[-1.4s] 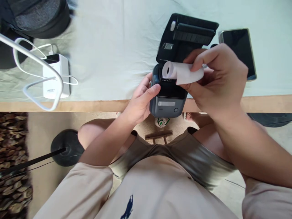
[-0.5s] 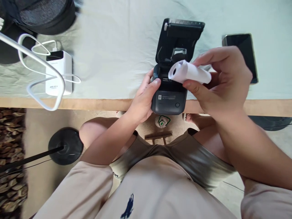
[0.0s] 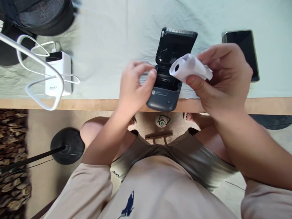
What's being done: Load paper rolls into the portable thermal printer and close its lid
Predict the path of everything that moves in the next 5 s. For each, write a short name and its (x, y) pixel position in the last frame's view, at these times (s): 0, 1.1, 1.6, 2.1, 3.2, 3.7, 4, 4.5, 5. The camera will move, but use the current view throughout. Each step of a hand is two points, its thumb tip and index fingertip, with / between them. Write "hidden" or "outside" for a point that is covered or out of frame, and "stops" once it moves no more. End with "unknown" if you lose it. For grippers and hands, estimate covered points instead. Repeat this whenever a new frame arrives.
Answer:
white paper roll with narrow core: (190, 69) (162, 86) (158, 84) (166, 91) (186, 70) (168, 77) (164, 87) (165, 88) hidden
left hand: (160, 67)/(159, 73) (168, 62)/(167, 69) (163, 70)/(164, 61) (179, 87)/(173, 74) (151, 78)/(153, 66) (164, 95)/(153, 80) (164, 117)/(158, 78) (164, 118)/(161, 90) (160, 121)/(155, 79)
right hand: (183, 85)/(190, 65) (145, 107)/(146, 71) (144, 117)/(146, 87) (171, 101)/(169, 91) (178, 81)/(180, 74) (173, 78)/(173, 75) (167, 97)/(168, 100) (182, 64)/(198, 28) (169, 75)/(174, 72)

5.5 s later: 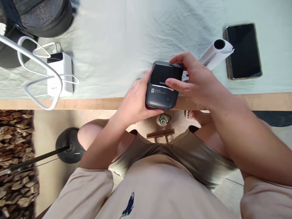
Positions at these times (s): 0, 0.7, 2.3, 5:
black portable thermal printer: (164, 85) (166, 81) (172, 81) (167, 79)
white paper roll with narrow core: hidden hidden (173, 75) (262, 45)
white paper roll with wide black core: (216, 54) (216, 54) (216, 54) (184, 69)
left hand: (169, 115)/(152, 69) (130, 62)/(154, 65) (162, 63)/(167, 60) (156, 67)/(159, 62)
right hand: (164, 82)/(165, 67) (174, 94)/(178, 45) (178, 84)/(175, 70) (164, 78)/(164, 60)

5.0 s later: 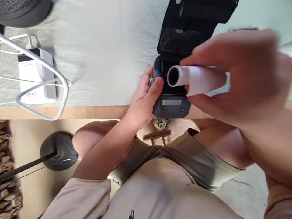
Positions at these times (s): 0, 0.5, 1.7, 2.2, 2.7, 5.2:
white paper roll with wide black core: (196, 79) (186, 89) (173, 112) (170, 110) (178, 92) (218, 67)
left hand: (161, 72)/(164, 68) (161, 70)/(164, 69) (168, 77)/(164, 65) (149, 70)/(154, 71) (164, 74)/(173, 76) (157, 74)/(165, 76)
right hand: (171, 88)/(172, 67) (183, 83)/(175, 84) (173, 105)/(182, 62) (177, 116)/(182, 58) (210, 75)/(210, 65) unknown

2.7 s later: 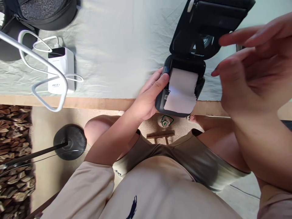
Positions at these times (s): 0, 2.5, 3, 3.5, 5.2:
white paper roll with narrow core: hidden hidden (288, 42) (223, 76) (190, 111)
white paper roll with wide black core: (182, 87) (222, 63) stops
left hand: (170, 68)/(178, 71) (163, 69)/(170, 72) (164, 69)/(170, 72) (167, 70)/(174, 70) unknown

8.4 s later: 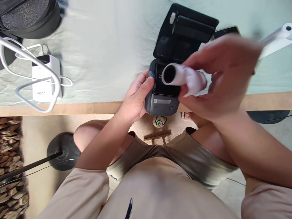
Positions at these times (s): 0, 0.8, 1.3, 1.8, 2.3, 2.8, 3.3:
white paper roll with wide black core: (183, 78) (166, 89) (161, 106) (162, 102) (167, 87) (176, 85) (252, 108)
left hand: (153, 73)/(159, 72) (165, 95)/(149, 61) (148, 80)/(147, 60) (145, 69)/(153, 73) (154, 66)/(161, 72) (160, 68)/(164, 73) (159, 67)/(161, 74)
right hand: (179, 82)/(173, 54) (189, 80)/(187, 54) (163, 85)/(162, 62) (170, 85)/(168, 57) (180, 75)/(185, 71) (174, 90)/(170, 72) (233, 112)/(238, 102)

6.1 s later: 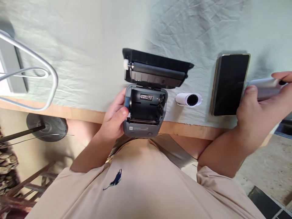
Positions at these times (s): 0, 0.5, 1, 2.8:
black portable thermal printer: (145, 109) (149, 110) (145, 115) (139, 128)
white paper roll with narrow core: (266, 88) (228, 97) (168, 111) (134, 138)
left hand: (123, 104)/(140, 92) (128, 103)/(145, 93) (131, 108)/(146, 94) unknown

